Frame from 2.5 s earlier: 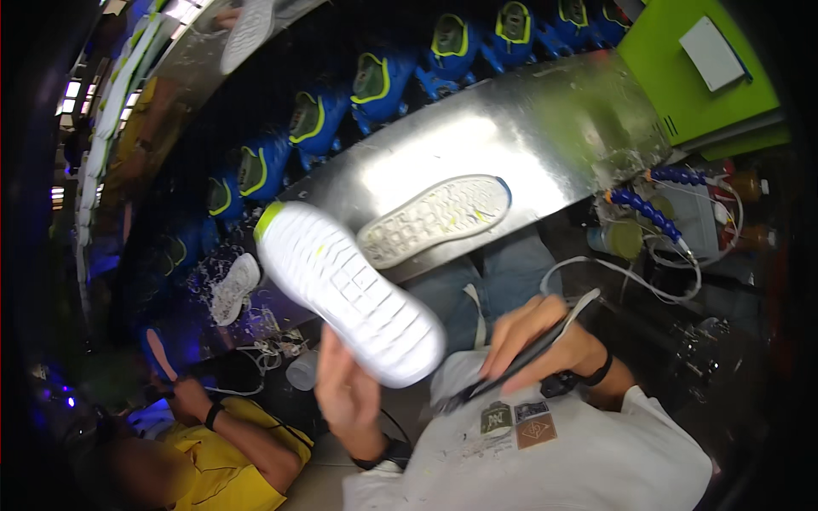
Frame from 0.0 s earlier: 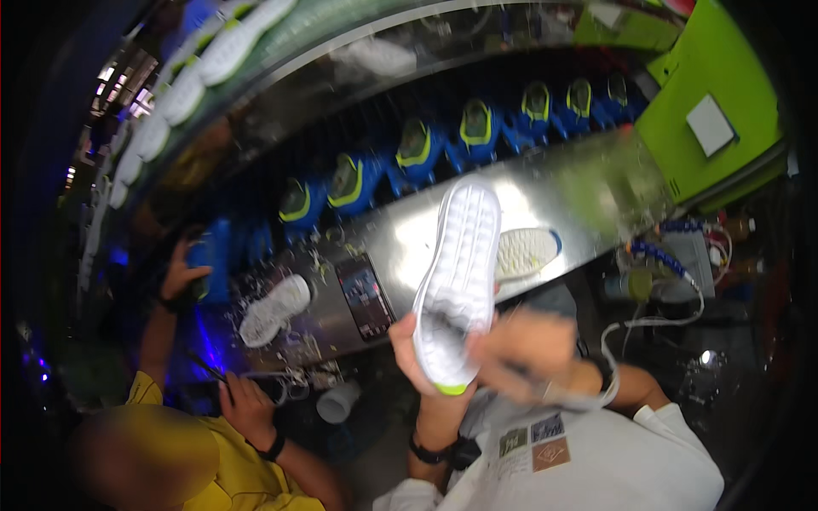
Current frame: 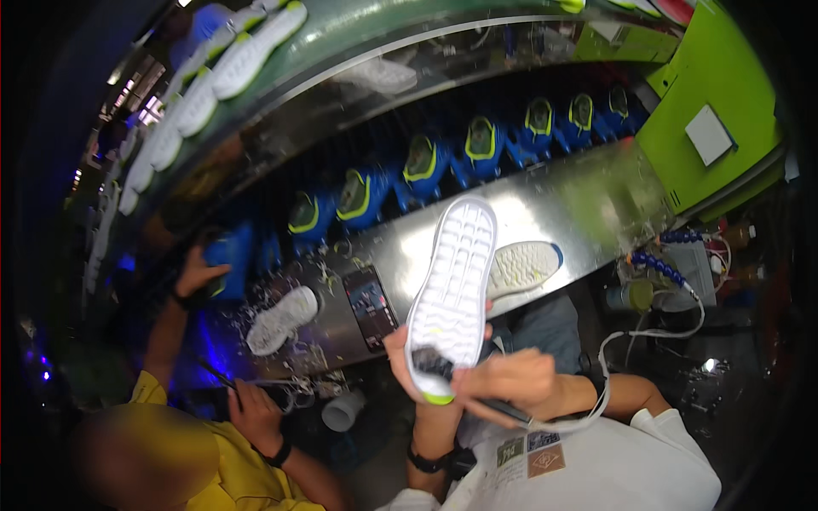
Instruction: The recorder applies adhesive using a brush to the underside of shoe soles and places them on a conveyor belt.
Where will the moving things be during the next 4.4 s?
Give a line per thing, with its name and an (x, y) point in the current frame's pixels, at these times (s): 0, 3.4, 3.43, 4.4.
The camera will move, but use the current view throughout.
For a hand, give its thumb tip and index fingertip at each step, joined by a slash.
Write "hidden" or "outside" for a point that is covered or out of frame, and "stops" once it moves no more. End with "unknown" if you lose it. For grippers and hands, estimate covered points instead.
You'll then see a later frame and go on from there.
black adhesive brush with hose: (483, 397) (583, 284) (584, 273) (610, 317)
white sole with lime toe: hidden (520, 297) (515, 297) (581, 246)
left hand: (392, 321)/(447, 270) (500, 332)/(516, 293) (494, 334)/(511, 294) (553, 248)/(558, 229)
right hand: (494, 357)/(478, 350) (570, 283)/(568, 261) (577, 278)/(573, 254) (608, 323)/(605, 306)

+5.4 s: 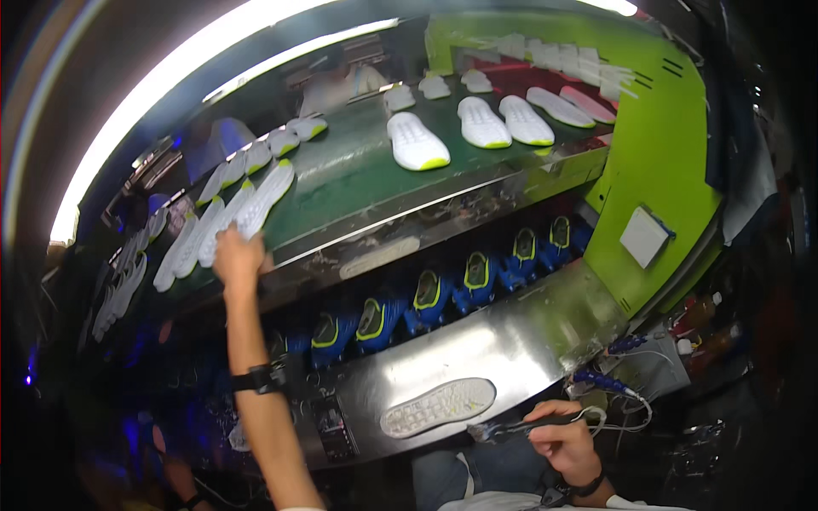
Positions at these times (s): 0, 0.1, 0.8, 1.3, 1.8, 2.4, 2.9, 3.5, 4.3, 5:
black adhesive brush with hose: (527, 425) (524, 426) (458, 412) (438, 456) (445, 473) (423, 427) (457, 435) (487, 429) (505, 428) (475, 411)
white sole with lime toe: (263, 201) (256, 206) hidden hidden hidden hidden hidden hidden (229, 228) hidden
white sole with lime toe: (417, 141) (417, 141) (424, 451) (412, 428) (441, 433) (422, 443) (422, 423) (450, 412) (274, 195) hidden
white sole with lime toe: (483, 123) (483, 123) (483, 123) (483, 123) (483, 123) (483, 123) (483, 123) (483, 123) (483, 123) (418, 447)
left hand: (270, 217)/(246, 199) (237, 242)/(225, 244) (416, 474)/(427, 458) (396, 456)/(419, 436) (393, 437)/(421, 436) (387, 466)/(408, 439) (394, 428)/(407, 407) (411, 413)/(442, 396) (300, 199)/(268, 179) (426, 463)/(436, 447)
right hand: (539, 428)/(535, 411) (529, 434)/(522, 420) (453, 417)/(454, 404) (436, 460)/(432, 449) (446, 482)/(435, 474) (421, 435)/(418, 422) (450, 454)/(445, 443) (481, 444)/(477, 437) (514, 430)/(507, 411) (467, 421)/(469, 406)

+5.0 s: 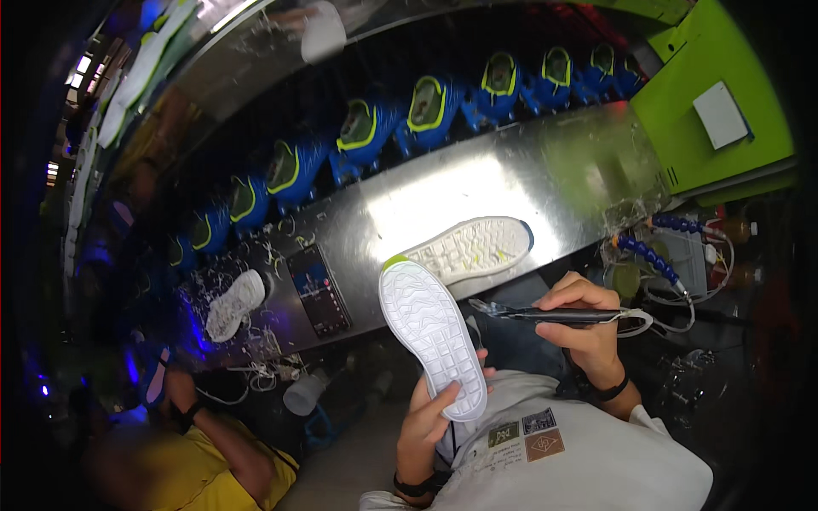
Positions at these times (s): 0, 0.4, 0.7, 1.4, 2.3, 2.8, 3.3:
black adhesive brush with hose: (550, 314) (450, 368) (513, 369) (540, 321) (524, 357) (560, 351) (508, 411)
white sole with lime toe: (433, 336) (410, 340) (423, 302) (421, 332) (461, 305) (492, 305) (491, 283)
left hand: (457, 382)/(464, 346) (390, 388)/(419, 362) (410, 331)/(459, 296) (376, 350)/(418, 313) (409, 325)/(461, 281) (431, 318)/(472, 287) (400, 340)/(478, 284)
right hand: (535, 329)/(541, 304) (445, 372)/(434, 352) (493, 383)/(487, 359) (529, 341)/(530, 316) (514, 381)/(511, 362) (548, 373)/(543, 359) (512, 425)/(505, 407)

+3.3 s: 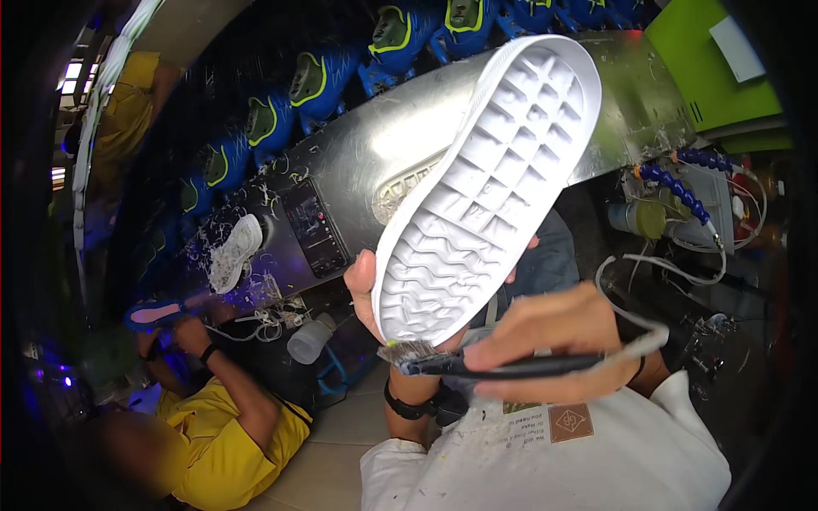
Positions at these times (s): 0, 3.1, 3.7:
black adhesive brush with hose: (496, 365) (521, 390) (428, 227)
white sole with lime toe: hidden (377, 236) (428, 283)
left hand: (349, 258)/(459, 186) (339, 289)/(389, 256) (377, 322)/(407, 262)
right hand: (503, 386)/(490, 359) (525, 401)/(503, 394) (416, 238)/(409, 215)

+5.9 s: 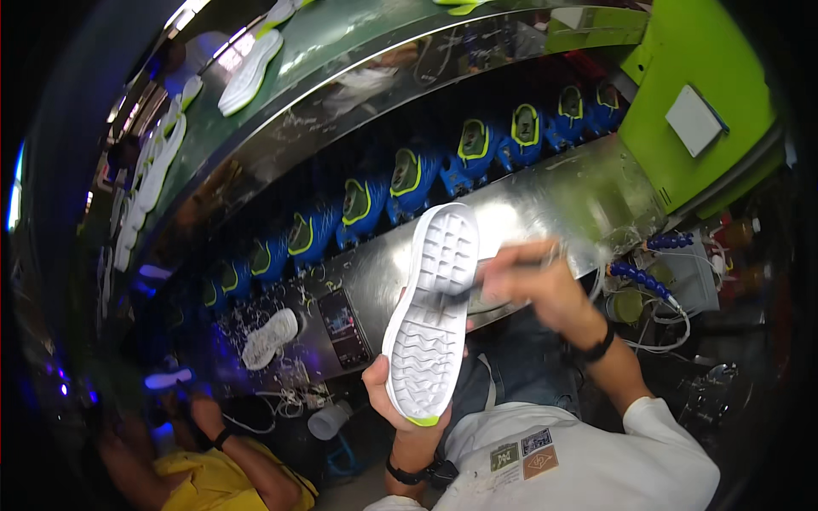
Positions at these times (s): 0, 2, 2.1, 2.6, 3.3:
black adhesive brush with hose: (492, 277) (460, 330) (459, 329) (471, 316) (449, 365)
white sole with lime toe: hidden (431, 357) (429, 357) (437, 352) (404, 339)
left hand: (367, 353)/(413, 295) (429, 389)/(442, 368) (427, 389)/(441, 368) (413, 379)/(452, 364) (392, 370)/(421, 342)
right hand: (482, 330)/(472, 314) (456, 341)/(452, 325) (457, 341)/(452, 325) (460, 324)/(464, 307) (449, 379)/(445, 361)

